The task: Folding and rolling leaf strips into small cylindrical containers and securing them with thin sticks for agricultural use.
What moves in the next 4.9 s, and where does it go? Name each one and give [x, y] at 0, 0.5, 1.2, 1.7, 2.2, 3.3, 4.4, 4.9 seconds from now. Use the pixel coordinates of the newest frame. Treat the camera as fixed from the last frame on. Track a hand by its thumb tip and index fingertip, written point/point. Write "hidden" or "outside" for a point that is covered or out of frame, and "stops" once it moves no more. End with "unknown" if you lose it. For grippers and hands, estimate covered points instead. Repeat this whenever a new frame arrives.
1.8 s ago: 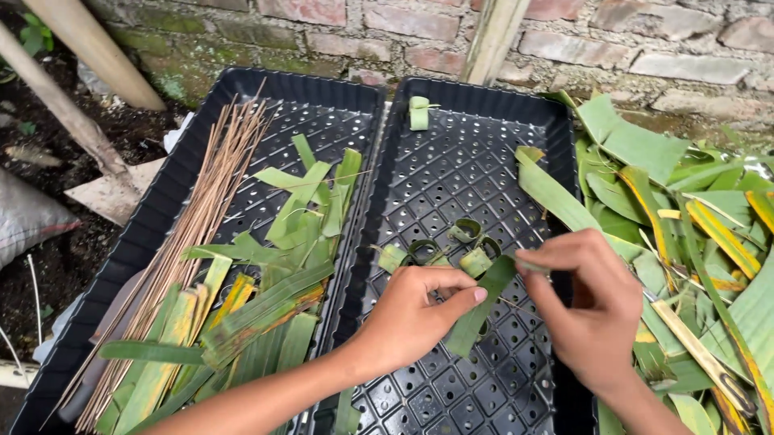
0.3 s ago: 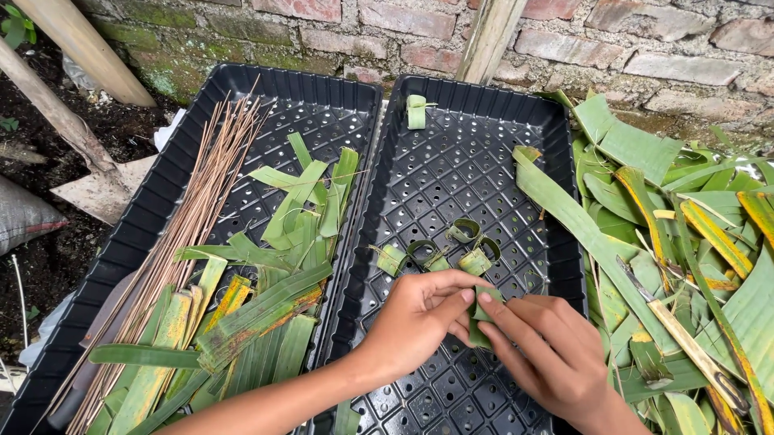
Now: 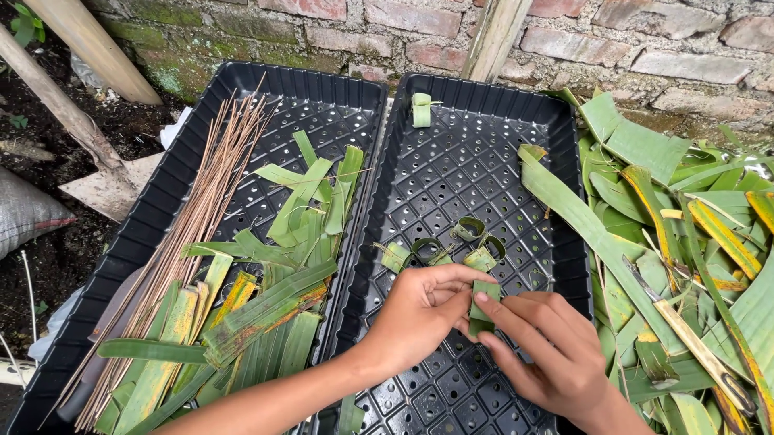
green leaf strip rolled into a ring: [484, 307] [478, 305] [488, 294] [502, 285] [480, 273] [487, 268] [486, 275] [484, 290]
left hand: [477, 292]/[498, 286] [466, 290]/[491, 283] [478, 297]/[496, 283] [497, 308]/[502, 286] [480, 280]/[482, 277] [483, 275]/[482, 277] [479, 292]/[483, 285] [476, 287]/[484, 282]
right hand: [486, 334]/[484, 299] [478, 334]/[477, 298] [497, 308]/[504, 284] [510, 299]/[523, 279] [505, 299]/[509, 279] [504, 293]/[497, 292] [497, 295]/[494, 301] [497, 299]/[492, 318]

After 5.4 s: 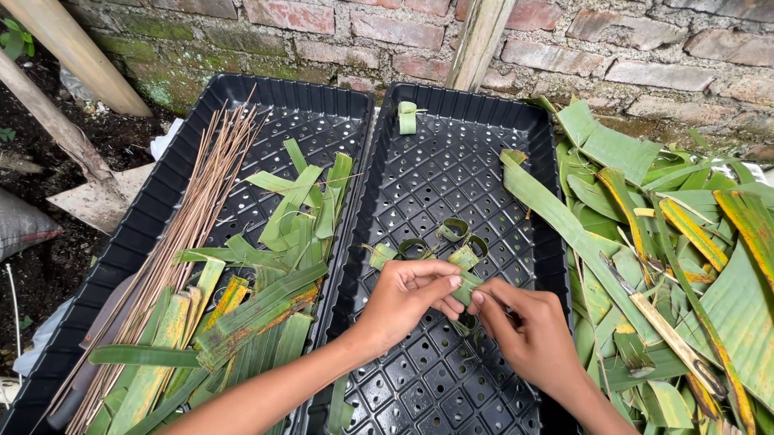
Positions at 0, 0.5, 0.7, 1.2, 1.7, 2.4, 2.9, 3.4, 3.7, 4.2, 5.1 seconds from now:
green leaf strip rolled into a ring: [467, 288] [471, 282] [474, 280] [473, 282] [477, 276] [475, 283] [485, 327] [479, 287] [491, 278] [492, 278] hidden
thin brown stick: hidden hidden hidden [480, 295] [484, 293] [489, 291] hidden hidden hidden hidden [500, 354]
light green pinned leaf roll: [382, 256] [382, 256] [382, 256] [382, 256] [382, 256] [382, 256] [382, 256] [382, 256] [382, 256] [382, 256] [392, 220]
dark green leaf roll: [412, 249] [412, 249] [412, 249] [412, 249] [412, 249] [412, 249] [412, 249] [412, 249] [412, 249] [412, 249] [419, 222]
small green leaf roll: [428, 264] [428, 264] [428, 264] [428, 264] [428, 264] [428, 264] [428, 264] [428, 264] [428, 264] [428, 264] [429, 245]
yellow-green leaf roll: [463, 257] [463, 257] [463, 257] [463, 257] [463, 257] [463, 257] [463, 257] [463, 257] [463, 257] [463, 257] [452, 231]
green leaf roll: [466, 323] [466, 323] [466, 323] [466, 323] [466, 323] [466, 323] [466, 323] [466, 323] [466, 323] [466, 323] [455, 271]
left hand: [461, 283]/[470, 277] [464, 286]/[472, 282] [473, 295]/[481, 293] [465, 280]/[473, 287] [471, 279]/[474, 285] [475, 287]/[472, 290] [488, 327]/[487, 332] [473, 284]/[470, 290] [452, 279]/[455, 289] [403, 287]/[407, 291] [364, 271]/[420, 235]
right hand: [476, 296]/[475, 318] [482, 293]/[484, 321] [483, 295]/[490, 317] [495, 298]/[495, 319] [490, 291]/[483, 320] [503, 298]/[495, 309] [505, 285]/[518, 312] [483, 293]/[485, 293] [494, 287]/[501, 296] [498, 295]/[503, 281] [436, 290]/[430, 232]

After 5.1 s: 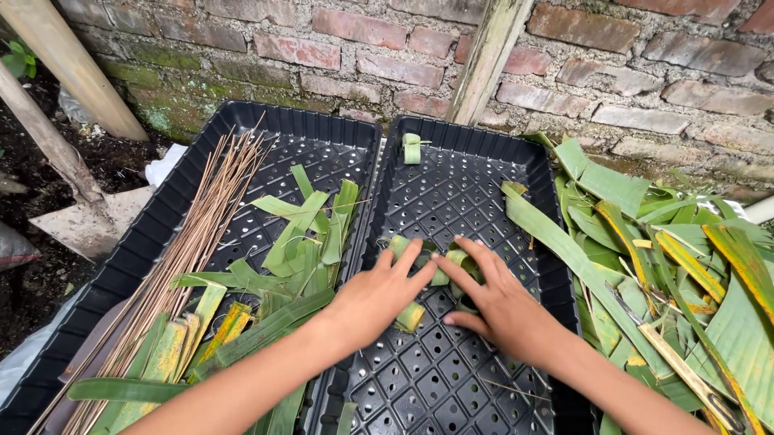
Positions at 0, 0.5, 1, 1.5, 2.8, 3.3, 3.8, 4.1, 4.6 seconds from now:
green leaf strip rolled into a ring: hidden hidden hidden hidden outside [496, 302] [483, 198] stops
dark green leaf strip: hidden hidden hidden hidden hidden hidden hidden [288, 336] [246, 350]
light green pinned leaf roll: [398, 248] [401, 183] [401, 183] [400, 172] stops
dark green leaf roll: [424, 250] [424, 179] [424, 179] [421, 159] stops
small green leaf roll: [438, 273] [450, 191] [450, 191] [443, 163] [439, 170] stops
yellow-green leaf roll: [457, 260] [473, 188] [475, 188] [474, 160] stops
green leaf roll: [472, 268] [480, 238] [486, 212] [456, 163] stops
green leaf roll: [466, 300] [481, 281] [493, 266] hidden [468, 180] stops
green leaf roll: hidden [428, 250] [426, 245] hidden [499, 188] stops
left hand: [368, 300]/[427, 263] [417, 274]/[416, 237] [374, 308]/[431, 271] [417, 196]/[436, 186] [451, 296]/[463, 275] [430, 289]/[434, 270] [332, 296]/[336, 275] [273, 385]/[253, 365] [227, 407]/[211, 367]
right hand: [443, 320]/[437, 260] [443, 256]/[440, 216] [515, 309]/[469, 273] [474, 207]/[460, 191] outside [502, 313]/[495, 304] [436, 279]/[436, 274] [328, 366]/[319, 351] [286, 354]/[269, 337]

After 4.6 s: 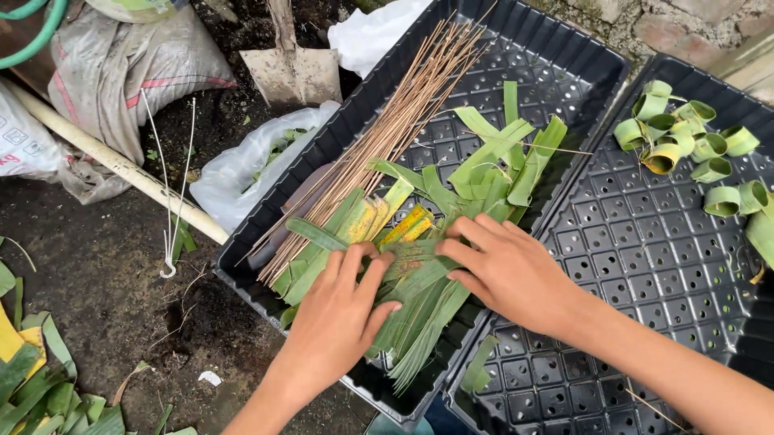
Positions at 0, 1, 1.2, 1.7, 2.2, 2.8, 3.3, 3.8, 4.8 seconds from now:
dark green leaf strip: [417, 256] [610, 303] [729, 320] [760, 342] [719, 317] [690, 299] [699, 285] [710, 285] [762, 298]
left hand: [399, 299]/[391, 260] [564, 303]/[577, 274] [692, 321]/[671, 328] outside/[757, 343] [728, 310]/[726, 319] [689, 279]/[712, 288] [682, 273]/[710, 266] [702, 286]/[741, 273] [756, 306]/outside
right hand: [452, 276]/[443, 256] [652, 313]/[652, 311] [754, 322]/[768, 320] outside outside [736, 302]/[748, 276] [707, 320]/[732, 279] [712, 306]/[721, 301] [753, 312]/[759, 324]

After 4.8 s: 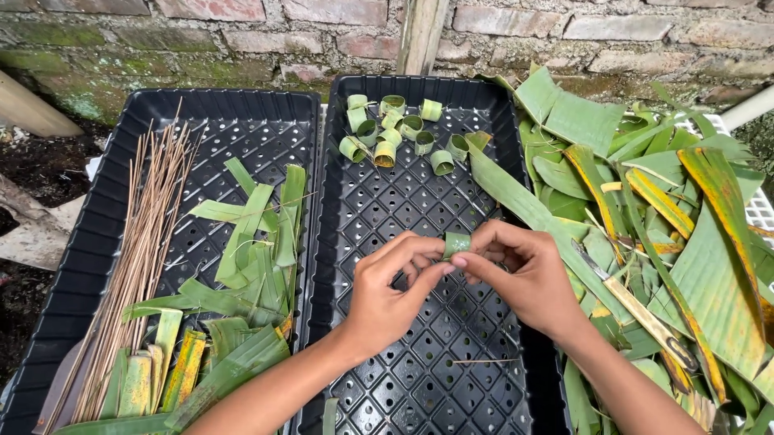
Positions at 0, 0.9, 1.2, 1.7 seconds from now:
dark green leaf strip: [457, 244] [445, 239] [428, 227] [437, 239]
thin brown stick: [486, 360] [486, 360] [463, 364] [467, 330]
left hand: [446, 259]/[450, 251] [438, 248]/[445, 239] [422, 237]/[428, 227] [433, 249]/[435, 240]
right hand: [457, 260]/[464, 266] [459, 252]/[453, 255] [464, 367]/[460, 340] [482, 337]/[481, 335]

